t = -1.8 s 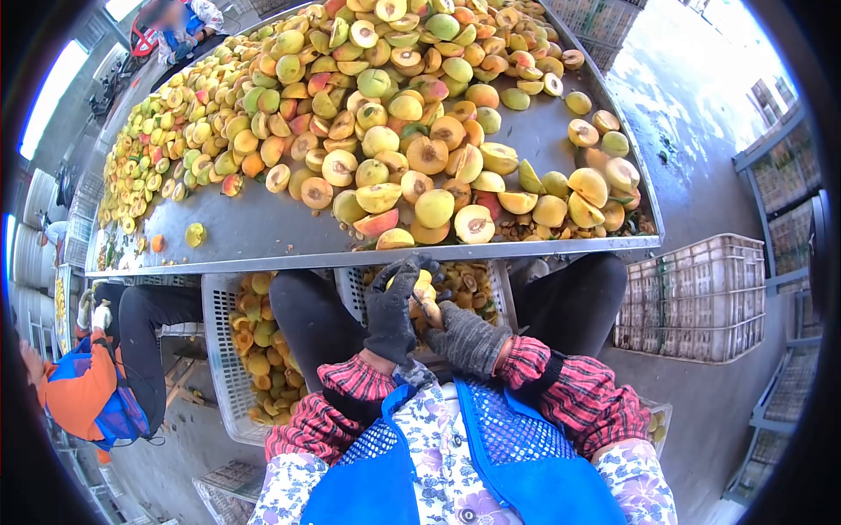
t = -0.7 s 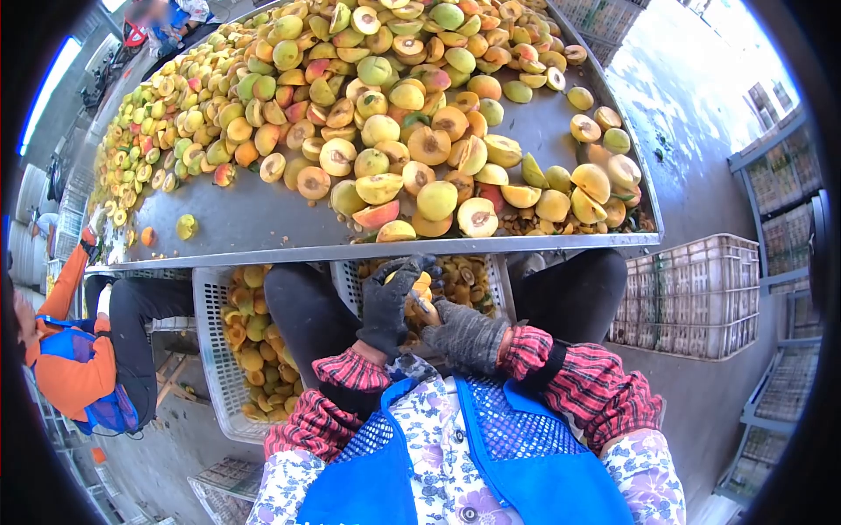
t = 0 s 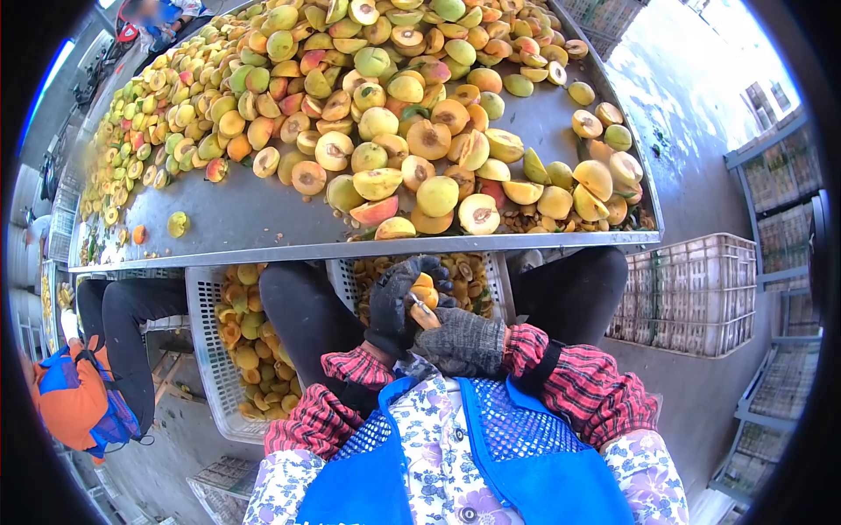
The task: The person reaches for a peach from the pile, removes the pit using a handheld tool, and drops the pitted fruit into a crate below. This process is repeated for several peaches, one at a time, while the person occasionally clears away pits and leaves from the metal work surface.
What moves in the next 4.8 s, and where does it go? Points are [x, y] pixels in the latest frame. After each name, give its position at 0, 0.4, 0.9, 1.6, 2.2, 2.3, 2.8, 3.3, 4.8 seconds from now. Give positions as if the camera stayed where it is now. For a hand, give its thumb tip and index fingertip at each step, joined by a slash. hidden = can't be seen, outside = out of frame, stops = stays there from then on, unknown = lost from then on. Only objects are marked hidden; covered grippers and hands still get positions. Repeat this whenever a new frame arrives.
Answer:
wooden-handled pitting tool: [423, 315] [430, 317] [440, 306] [451, 296] [439, 235] [439, 236] [437, 277] [431, 283] [417, 302]
yellow peach half: [265, 161] [265, 161] [265, 161] [263, 177] [407, 260] [412, 263] [390, 267] [400, 275] [410, 283]
left hand: [412, 268]/[431, 267] [413, 270]/[422, 261] [204, 265]/[198, 258] [266, 171]/[266, 163] [418, 264]/[414, 230] [424, 272]/[418, 235] [403, 252]/[409, 229] [376, 245]/[408, 231] [399, 269]/[408, 260]
right hand: [433, 361]/[429, 347] [433, 350]/[441, 356] [459, 356]/[464, 345] [446, 317]/[453, 307] [419, 267]/[431, 241] [420, 268]/[433, 242] [428, 311]/[436, 285] [428, 314]/[443, 292] [420, 332]/[427, 306]

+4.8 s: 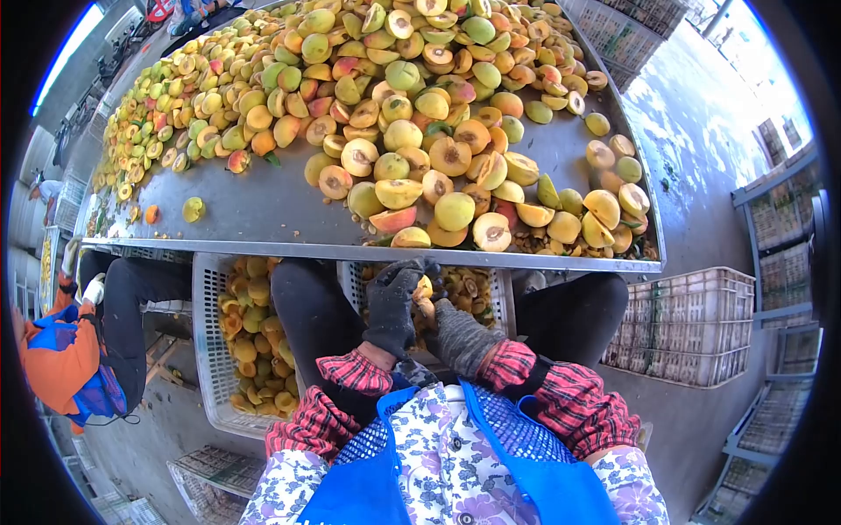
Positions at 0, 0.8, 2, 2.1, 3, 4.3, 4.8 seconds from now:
wooden-handled pitting tool: [426, 310] [435, 330] [426, 333] [429, 332] hidden [442, 310] [439, 312]
yellow peach half: [422, 290] [430, 309] [427, 312] [429, 309] [238, 281] hidden hidden
yellow peach half: [335, 182] [335, 182] [335, 182] [335, 182] [335, 182] [402, 283] [412, 299]
left hand: [413, 277]/[422, 269] [428, 288]/[439, 287] [416, 285]/[437, 288] [414, 278]/[442, 286] [233, 263]/[226, 251] [390, 258]/[422, 239] [401, 279]/[426, 265]
right hand: [426, 340]/[435, 315] [437, 374]/[433, 362] [431, 373]/[430, 369] [431, 361]/[436, 366] [449, 354]/[459, 345] [435, 343]/[447, 321] [434, 341]/[447, 319]

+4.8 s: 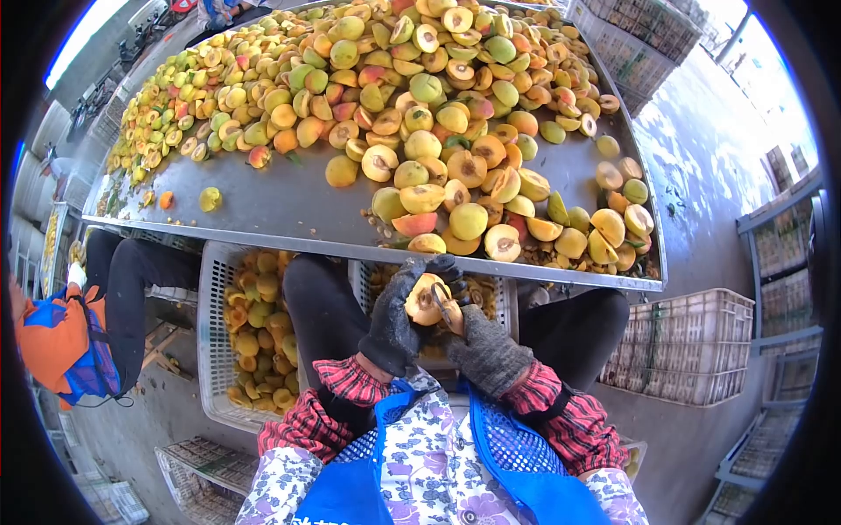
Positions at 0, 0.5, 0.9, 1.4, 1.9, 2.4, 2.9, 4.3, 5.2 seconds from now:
wooden-handled pitting tool: [449, 314] [442, 319] [438, 329] [439, 329] [457, 322] [444, 332] [450, 325] [447, 315] [438, 332]
yellow peach half: [342, 171] [342, 171] [342, 171] [342, 171] [342, 171] [342, 171] [340, 160] [425, 306] [435, 318]
left hand: [417, 278]/[441, 267] [419, 276]/[440, 274] [440, 308]/[450, 298] [429, 291]/[444, 291] [402, 275]/[421, 273] [280, 207]/[273, 193] [344, 170]/[342, 148] [444, 312]/[447, 277] [439, 315]/[449, 291]
right hand: [443, 341]/[456, 322] [433, 347]/[446, 328] [426, 357]/[441, 336] [434, 362]/[431, 354] [458, 347]/[449, 348] [442, 352]/[451, 342] [445, 342]/[456, 333] [439, 344]/[452, 318] [433, 355]/[437, 340]

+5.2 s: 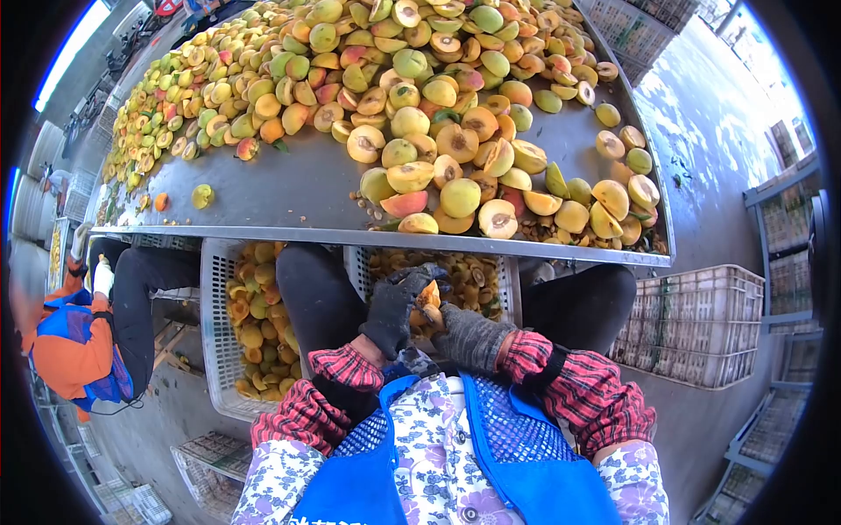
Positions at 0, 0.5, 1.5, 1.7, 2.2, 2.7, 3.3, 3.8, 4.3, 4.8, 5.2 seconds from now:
wooden-handled pitting tool: [432, 316] [432, 312] [461, 293] [457, 316] [468, 297] [481, 271] [450, 237] [435, 310] [443, 286] [435, 291] [427, 299]
yellow peach half: [427, 302] [427, 291] [388, 279] [269, 273] hidden hidden hidden hidden hidden hidden hidden
yellow peach half: [365, 144] [365, 144] [365, 144] [365, 144] [371, 137] [343, 175] [423, 267] [397, 259] [417, 275] [421, 275] [419, 285]
left hand: [432, 299]/[441, 273] [428, 281]/[432, 266] [366, 254]/[381, 244] [261, 255]/[265, 244] [377, 145]/[362, 117] [355, 169]/[354, 151] [430, 263]/[435, 232] [389, 241]/[401, 223] [397, 246]/[426, 232] [401, 249]/[424, 237] [419, 277]/[430, 257]
right hand: [427, 341]/[432, 324] [437, 350]/[433, 345] [459, 326]/[460, 328] [455, 336]/[466, 328] [457, 329]/[465, 320] [464, 291]/[467, 282] [436, 262]/[444, 243] [436, 335]/[441, 317] [433, 316]/[447, 296] [422, 320]/[434, 297] [422, 330]/[430, 309]

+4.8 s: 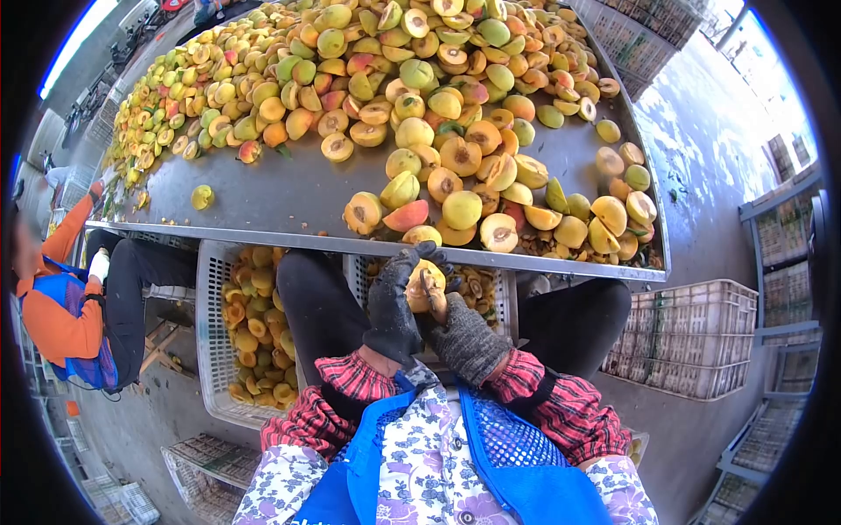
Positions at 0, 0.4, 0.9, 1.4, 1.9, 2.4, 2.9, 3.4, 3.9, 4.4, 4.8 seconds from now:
wooden-handled pitting tool: [436, 302] [428, 310] [424, 315] [417, 303] [423, 299] [437, 323] [449, 329] [483, 271] [493, 269] [468, 273] [454, 280]
yellow peach half: [423, 286] [421, 296] [422, 298] [419, 278] [427, 270] [267, 279] hidden hidden hidden hidden hidden
yellow-green cut peach: [363, 213] [363, 213] [363, 213] [363, 213] [363, 213] [363, 213] [369, 205] [405, 232] [436, 268] stops
left hand: [405, 260]/[428, 249] [422, 288]/[433, 269] [417, 282]/[431, 275] [398, 258]/[421, 246] [414, 255]/[428, 235] [265, 259]/[266, 246] [373, 220]/[372, 192] [412, 244]/[397, 197] [426, 256]/[440, 246] [447, 274]/[447, 258] [443, 290]/[450, 274]
right hand: [423, 331]/[435, 308] [422, 340]/[430, 320] [420, 353]/[424, 345] [414, 333]/[408, 333] [427, 328]/[410, 332] [439, 347]/[442, 340] [447, 347]/[453, 334] [466, 298]/[467, 286] [471, 298]/[470, 277] [441, 306]/[462, 266] [437, 314]/[449, 270]

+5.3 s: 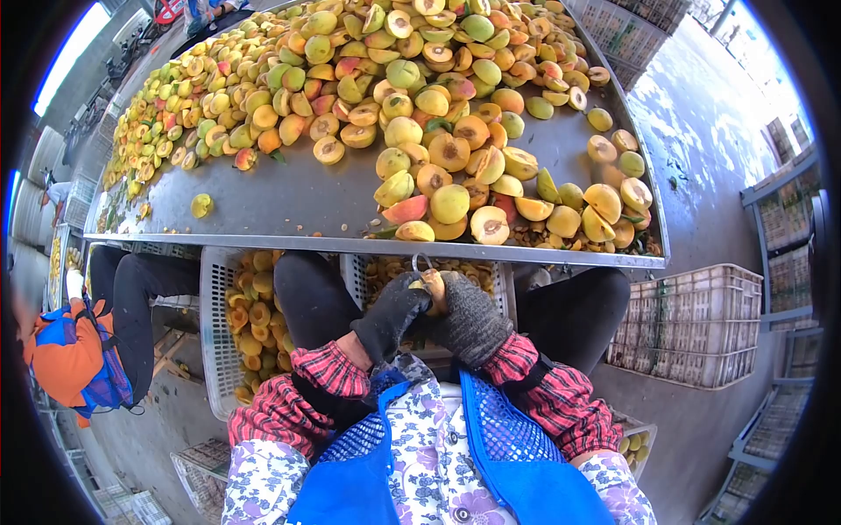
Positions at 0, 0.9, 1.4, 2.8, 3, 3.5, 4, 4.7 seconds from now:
wooden-handled pitting tool: [434, 285] [476, 249] [439, 283] [412, 302] [407, 303] [406, 312] [414, 320] [420, 327]
yellow-green cut peach: [418, 285] [437, 274] [394, 270] [404, 288] [389, 285] [394, 293] [401, 298] [411, 305]
left hand: [431, 302]/[441, 292] [423, 262]/[441, 247] [421, 273]/[418, 235] [403, 284]/[403, 270] [387, 270]/[390, 261] [396, 276]/[399, 274] [405, 284]/[412, 281] [420, 293]/[429, 294]
right hand: [422, 325]/[423, 284] [450, 280]/[448, 256] [428, 308]/[441, 286] [409, 330]/[418, 313] [404, 327]/[417, 312] [397, 340]/[410, 324] [408, 356]/[411, 347] [417, 364]/[405, 349]

